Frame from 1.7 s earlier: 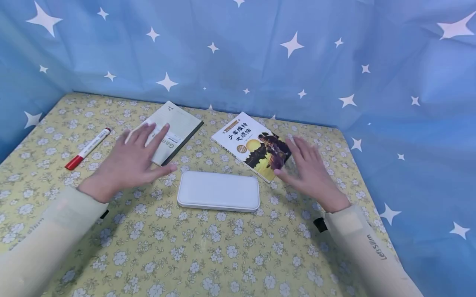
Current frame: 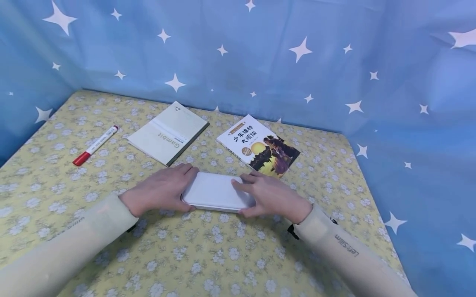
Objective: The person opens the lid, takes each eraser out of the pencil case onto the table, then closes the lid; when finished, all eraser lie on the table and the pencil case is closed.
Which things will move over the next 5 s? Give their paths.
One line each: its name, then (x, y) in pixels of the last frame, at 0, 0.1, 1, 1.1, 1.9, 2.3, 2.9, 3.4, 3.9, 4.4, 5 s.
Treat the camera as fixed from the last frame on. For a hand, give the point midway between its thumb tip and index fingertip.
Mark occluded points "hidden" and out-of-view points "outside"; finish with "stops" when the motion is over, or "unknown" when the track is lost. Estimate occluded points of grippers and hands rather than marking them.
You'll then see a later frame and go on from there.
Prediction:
white pencil case: (218, 192) (218, 192) (223, 191) (224, 190) (226, 178) stops
short white eraser: hidden hidden hidden hidden (253, 187) (253, 187) (253, 187) (253, 187) (252, 187) (253, 188) (267, 178)
right hand: (240, 197) (242, 197) (258, 192) (262, 188) (270, 152) (269, 155) (260, 181) (259, 188) (256, 188) (258, 189) (273, 180)

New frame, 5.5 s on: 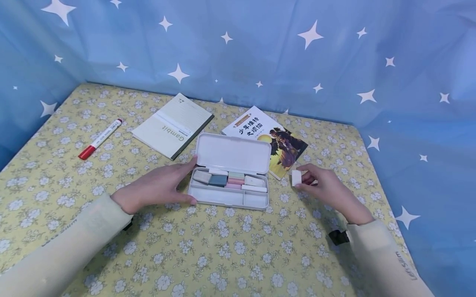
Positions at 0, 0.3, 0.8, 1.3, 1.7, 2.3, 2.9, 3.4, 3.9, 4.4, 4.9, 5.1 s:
long white eraser: (254, 188) (254, 188) (254, 188) (254, 188) (254, 188) (254, 188) (253, 188) (256, 186) (259, 183) (285, 174) (311, 178) (316, 178)
right hand: (302, 178) (303, 179) (303, 177) (303, 176) (305, 173) (265, 187) (256, 188) (261, 186) (265, 183) (292, 173) (317, 176) (322, 176)

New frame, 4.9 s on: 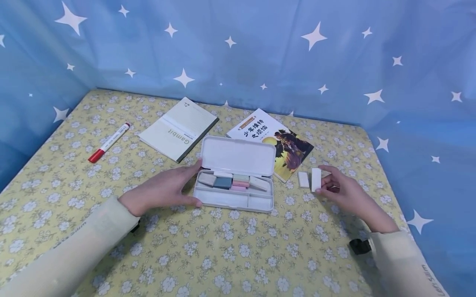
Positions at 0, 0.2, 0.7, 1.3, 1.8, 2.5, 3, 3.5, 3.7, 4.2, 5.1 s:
off-white eraser: (259, 184) (259, 184) (259, 184) (259, 184) (259, 184) (259, 184) (258, 183) (258, 186) (259, 186) (281, 175) (338, 181)
right hand: (323, 179) (329, 178) (329, 178) (329, 178) (318, 165) (264, 182) (262, 185) (263, 186) (265, 184) (289, 175) (345, 179)

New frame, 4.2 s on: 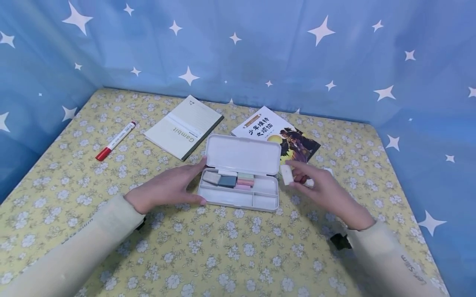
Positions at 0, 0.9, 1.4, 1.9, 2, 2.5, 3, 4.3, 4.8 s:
off-white eraser: (286, 174) (346, 180) stops
right hand: (294, 174) (353, 178) (354, 180) (356, 180) (358, 179) (324, 170) (269, 179) (248, 178) (250, 186)

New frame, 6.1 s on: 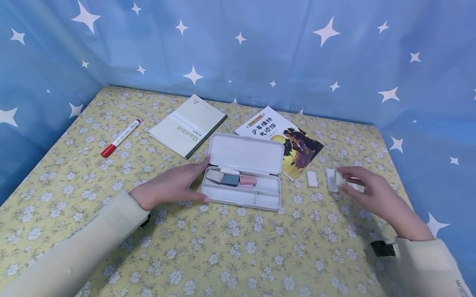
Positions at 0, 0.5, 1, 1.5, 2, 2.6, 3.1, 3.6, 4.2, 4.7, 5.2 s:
pale green eraser: (339, 178) (365, 184) (366, 187) stops
right hand: (344, 178) (371, 184) (371, 187) (371, 187) (367, 177) (290, 175) (257, 184) stops

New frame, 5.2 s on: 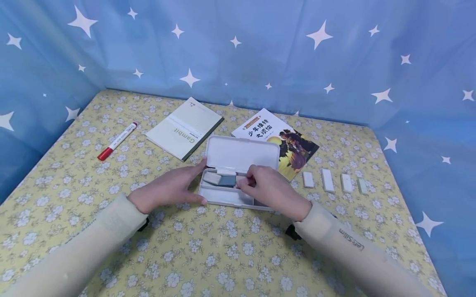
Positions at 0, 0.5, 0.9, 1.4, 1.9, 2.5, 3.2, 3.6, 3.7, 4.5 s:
pink eraser: (242, 181) (268, 181) (318, 173) (369, 178) (380, 189) stops
right hand: (251, 186) (274, 180) (323, 174) (375, 179) (387, 192) (382, 190) (383, 181) (330, 168) (315, 169) (245, 172)

